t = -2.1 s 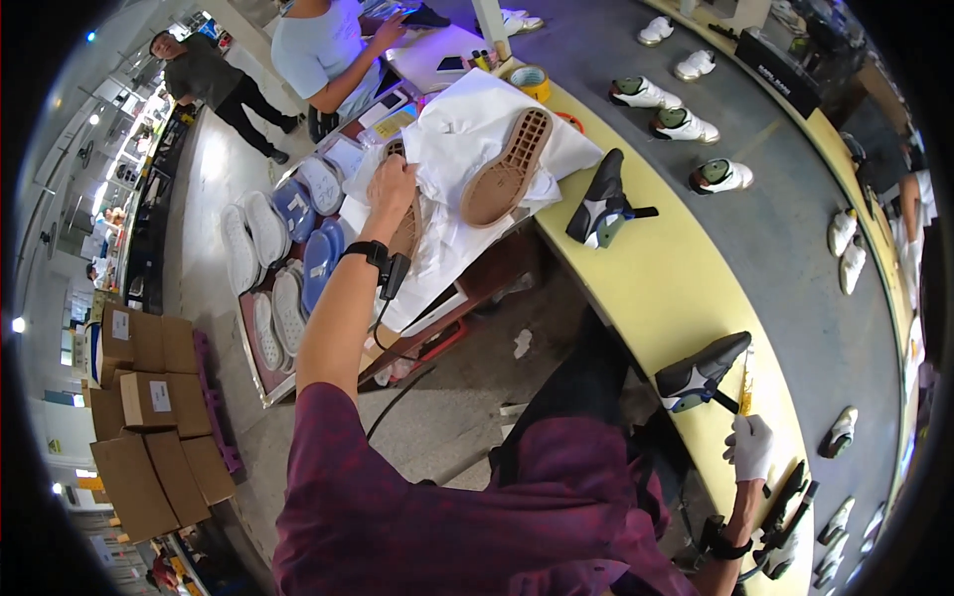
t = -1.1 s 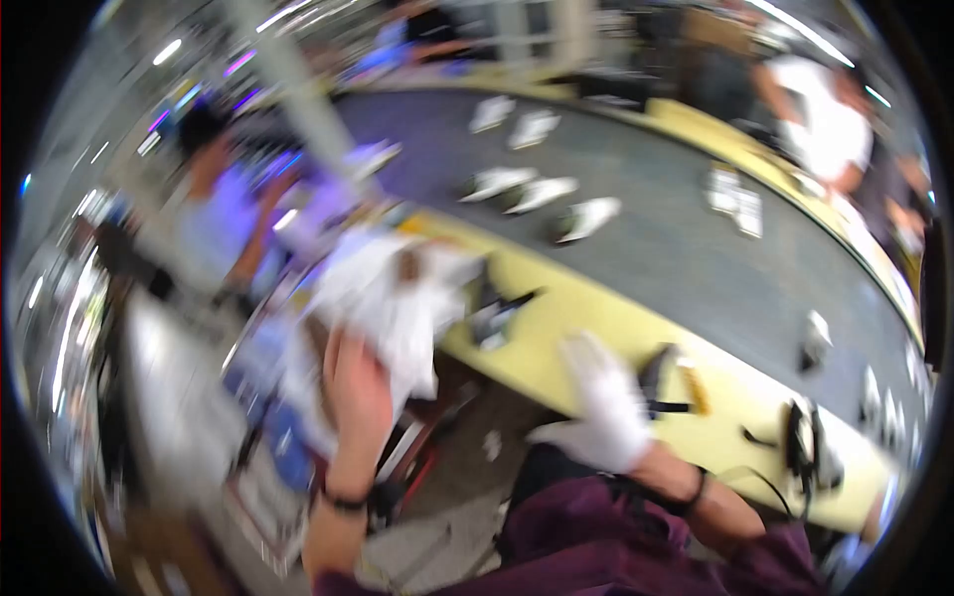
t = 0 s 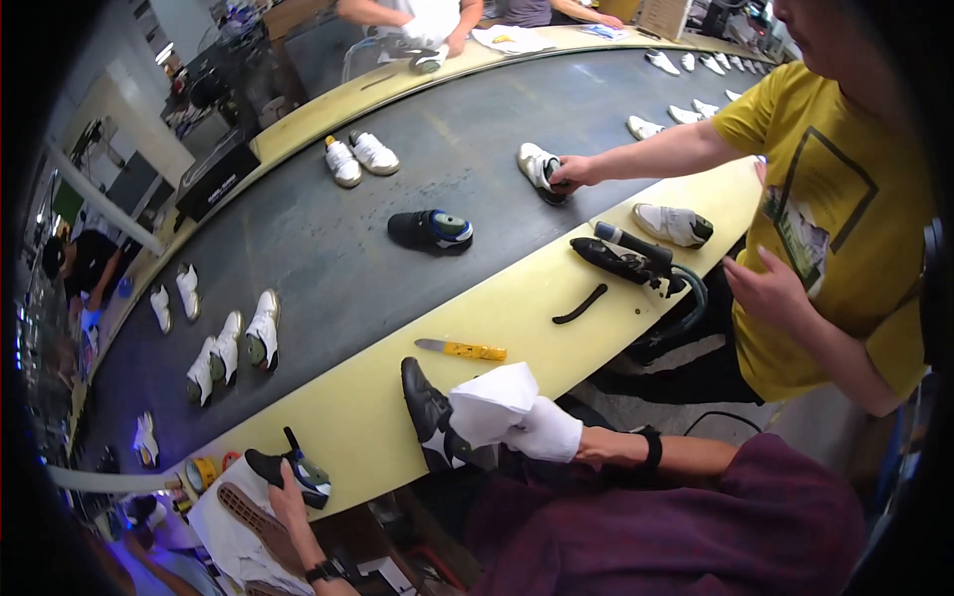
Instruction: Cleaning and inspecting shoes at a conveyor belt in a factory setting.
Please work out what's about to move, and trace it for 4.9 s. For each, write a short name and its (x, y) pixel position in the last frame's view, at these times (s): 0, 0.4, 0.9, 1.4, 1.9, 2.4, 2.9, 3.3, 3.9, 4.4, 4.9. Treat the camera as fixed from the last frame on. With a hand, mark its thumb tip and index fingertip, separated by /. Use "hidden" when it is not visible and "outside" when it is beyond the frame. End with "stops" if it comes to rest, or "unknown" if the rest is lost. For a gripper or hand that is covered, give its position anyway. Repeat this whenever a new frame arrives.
white tissue paper sheet: (492, 402) (586, 356) (740, 243) (690, 190) (688, 267) (558, 433) (530, 480) (523, 446) (519, 430) (519, 429) (499, 396)
black sneaker with strap: (291, 475) (330, 389) (691, 173) (689, 159) hidden hidden hidden hidden hidden hidden hidden
left hand: (284, 464)/(279, 471) (320, 379)/(322, 361) (679, 209)/(674, 196) (699, 183)/(691, 175) (637, 173)/(627, 161) (559, 481)/(510, 439) (521, 448)/(525, 439) (520, 414)/(528, 420) (518, 399)/(524, 396) (510, 412)/(505, 411) (473, 397)/(492, 381)
right hand: (490, 432)/(479, 421) (581, 383)/(576, 361) (756, 320)/(778, 272) (722, 232)/(740, 186) (719, 316)/(709, 303) (544, 449)/(533, 439) (542, 452)/(525, 431) (540, 438)/(524, 397) (534, 412)/(525, 382) (532, 419)/(536, 409) (511, 422)/(503, 390)

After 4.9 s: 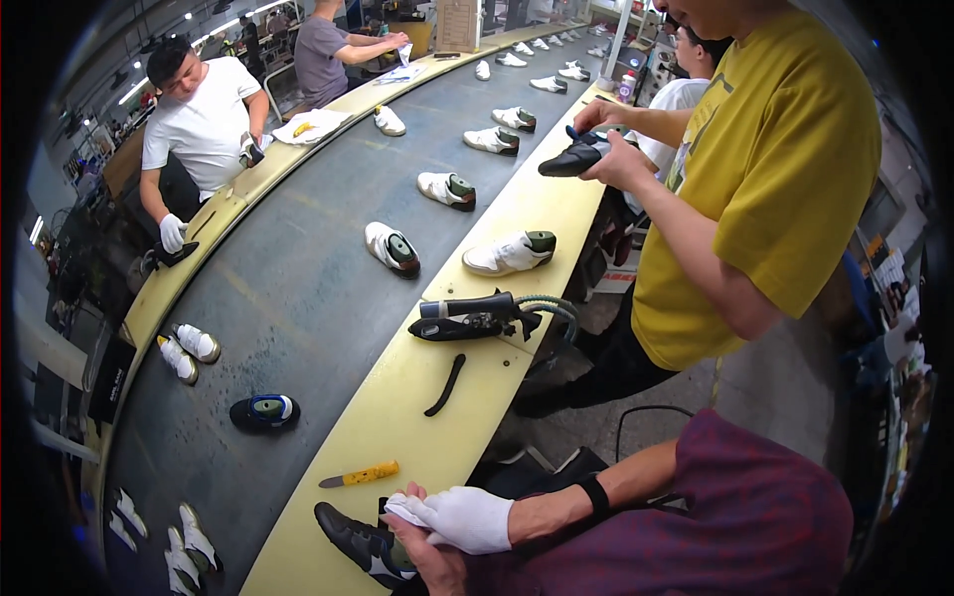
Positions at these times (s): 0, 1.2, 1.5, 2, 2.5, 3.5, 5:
white tissue paper sheet: (407, 511) (375, 549) (367, 553) (350, 563) (349, 546) (371, 553) (384, 542)
yellow-handled knife: (361, 475) (361, 475) (361, 475) (361, 475) (361, 475) (361, 475) (388, 540)
black sneaker with strap: (361, 542) (350, 549) (343, 550) (332, 549) (331, 534) (342, 540) (338, 544)
left hand: (382, 523)/(400, 494) (383, 569)/(334, 562) (377, 567)/(328, 563) (353, 573)/(319, 561) (352, 563)/(322, 550) (370, 568)/(328, 551) (380, 556)/(328, 546)
right hand: (428, 531)/(406, 507) (377, 550)/(386, 544) (371, 553)/(376, 548) (358, 559)/(360, 554) (360, 548)/(363, 543) (410, 468)/(407, 463) (413, 527)/(419, 520)

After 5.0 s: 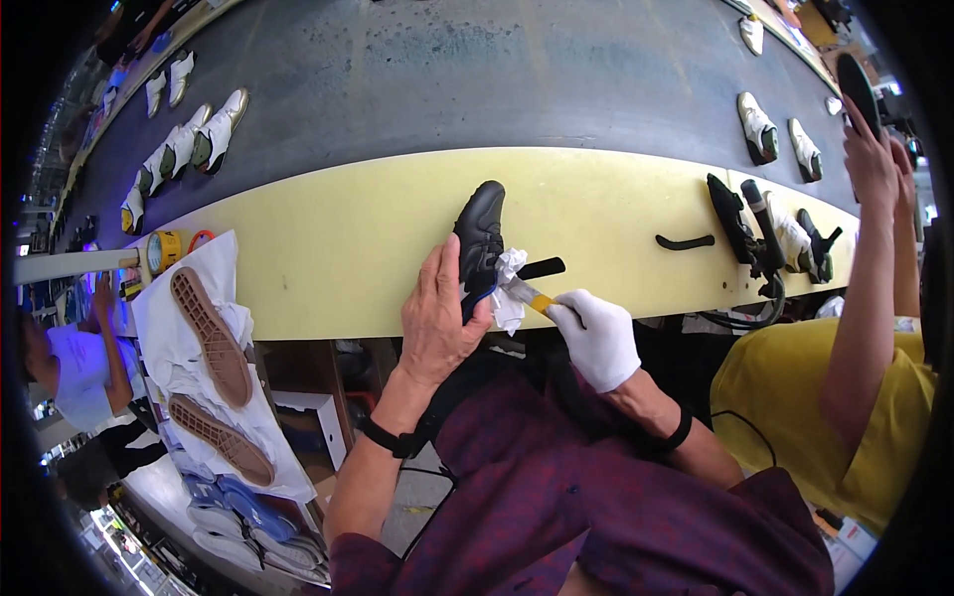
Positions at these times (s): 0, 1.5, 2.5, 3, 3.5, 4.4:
white tissue paper sheet: (508, 291) (480, 279) (477, 263) (476, 259) (469, 277) (485, 279)
yellow-handled knife: (537, 299) (498, 282) (497, 265) (491, 269) (507, 280) (507, 279)
black sneaker with strap: (480, 246) (463, 246) (463, 234) (463, 234) (462, 243) (474, 243)
left hand: (475, 296)/(449, 234) (455, 274)/(425, 228) (455, 265)/(441, 268) (459, 268)/(443, 271) (440, 271)/(433, 272) (466, 274)/(456, 276)
right hand: (550, 309)/(558, 308) (498, 297)/(508, 289) (517, 290)/(508, 291) (500, 290)/(504, 291) (512, 301)/(527, 308) (515, 299)/(527, 306)

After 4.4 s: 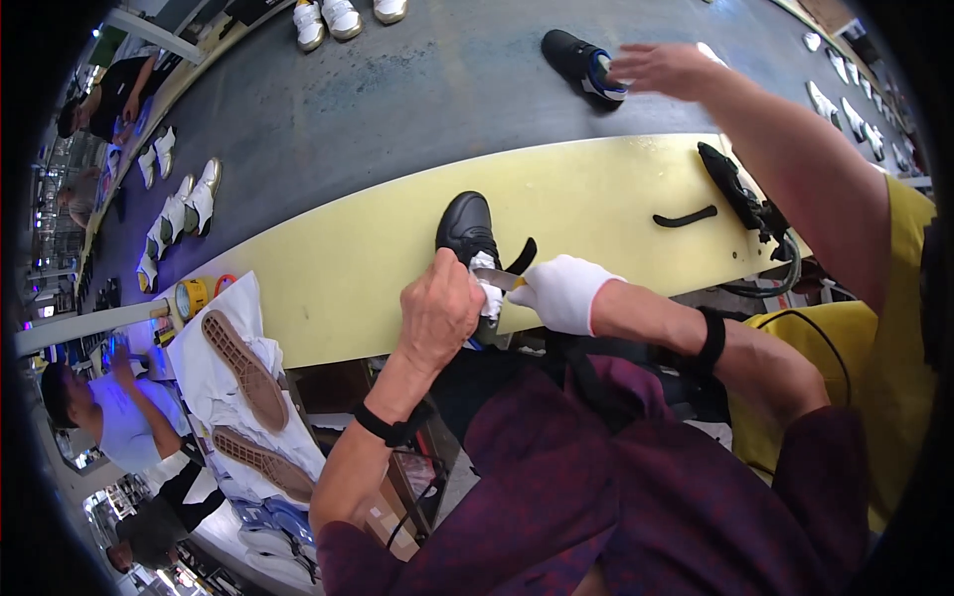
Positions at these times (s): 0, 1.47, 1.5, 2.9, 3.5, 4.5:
yellow-handled knife: (508, 280) (506, 279) (506, 279) (509, 299) (575, 291) (603, 312)
black sneaker with strap: (470, 250) (464, 266) (470, 263) (469, 262) (534, 269) (567, 275)
left hand: (467, 280)/(457, 284) (449, 278)/(436, 268) (450, 267)/(432, 253) (432, 247)/(444, 259) (494, 239)/(522, 238) (558, 265)/(576, 267)
right hand: (519, 298)/(534, 303) (488, 306)/(497, 301) (500, 302)/(510, 299) (504, 302)/(517, 324) (575, 301)/(586, 315) (601, 320)/(600, 335)

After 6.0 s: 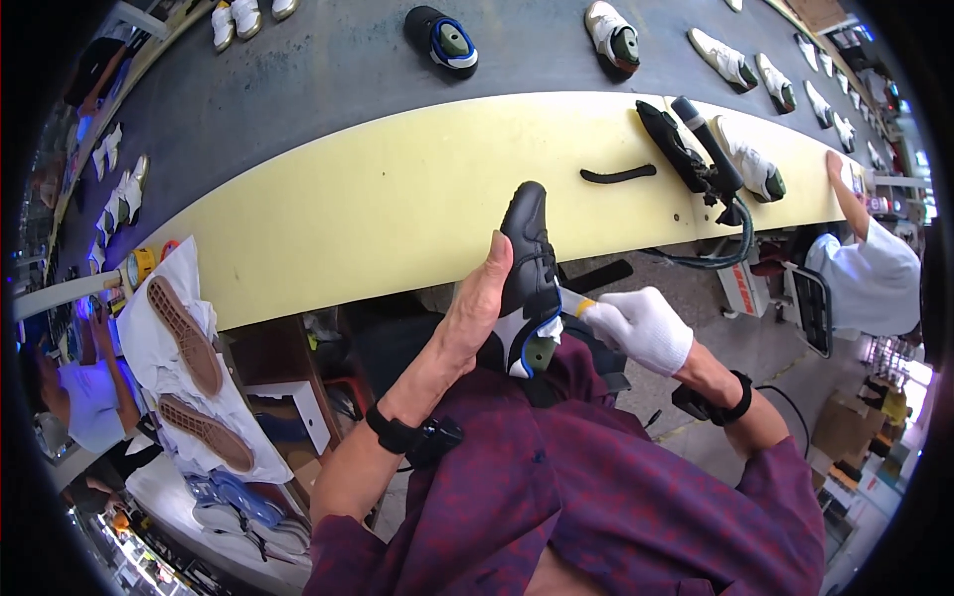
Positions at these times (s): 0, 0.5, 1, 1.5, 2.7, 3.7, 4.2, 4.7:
yellow-handled knife: (578, 305) (570, 357) (550, 357) (560, 355) (443, 199) (282, 259) (292, 251) (292, 251)
black sneaker with strap: (528, 277) (513, 325) (510, 332) (497, 323) (418, 220) (444, 162) (487, 191) (472, 197)
left hand: (496, 235)/(538, 252) (484, 290)/(531, 314) (488, 300)/(524, 326) (484, 317)/(514, 326) (383, 211)/(424, 241) (432, 273)/(439, 281) (472, 222)/(445, 186) (478, 219)/(452, 195)
right hand: (584, 311)/(600, 334) (573, 368)/(591, 369) (549, 368)/(574, 366) (568, 365)/(582, 383) (446, 211)/(486, 212) (322, 252)/(304, 232) (444, 158)/(465, 161) (439, 163)/(442, 161)

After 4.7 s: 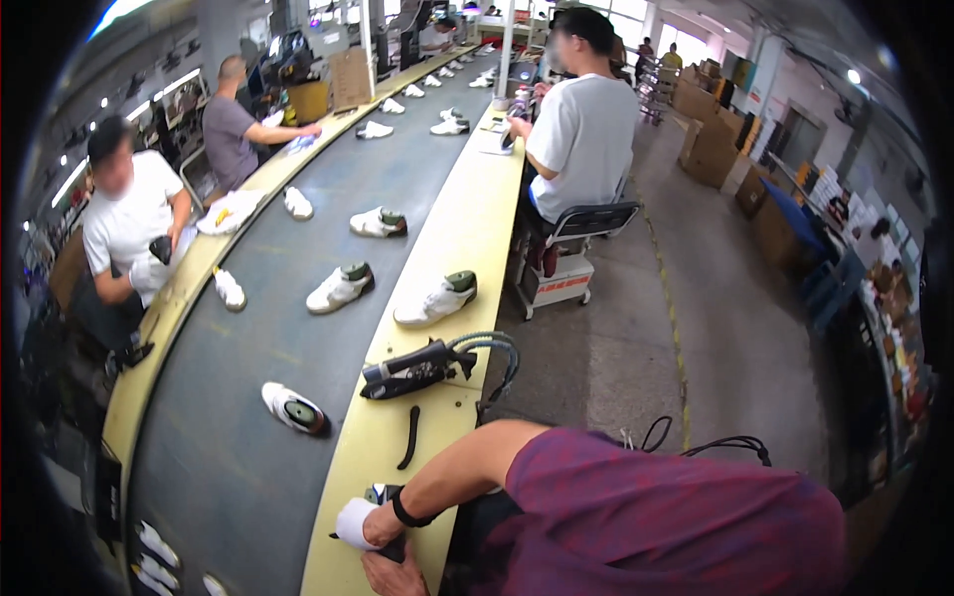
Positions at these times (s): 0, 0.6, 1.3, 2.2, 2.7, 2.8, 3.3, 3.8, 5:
black sneaker with strap: (388, 529) (374, 528) (380, 533) (390, 532) (390, 540) (388, 547) (383, 549) (378, 550) (376, 556)
black steam iron with hose: (413, 371) (429, 357) (393, 400) (383, 507) (382, 515) (389, 514) (393, 511) (383, 503) (375, 506)
left hand: (402, 540)/(378, 546) (400, 541)/(365, 536) (408, 567)/(380, 559) (404, 562)/(386, 558) (416, 566)/(387, 566) (421, 572)/(386, 573) (415, 572)/(386, 570) (409, 569)/(382, 570) outside
right hand: (353, 535)/(353, 532) (360, 387)/(365, 370) (389, 430)/(383, 404) (388, 539)/(397, 509) (395, 550)/(399, 521) (399, 549)/(402, 520) (398, 549)/(402, 520) (390, 542)/(397, 511) (375, 552)/(374, 526)

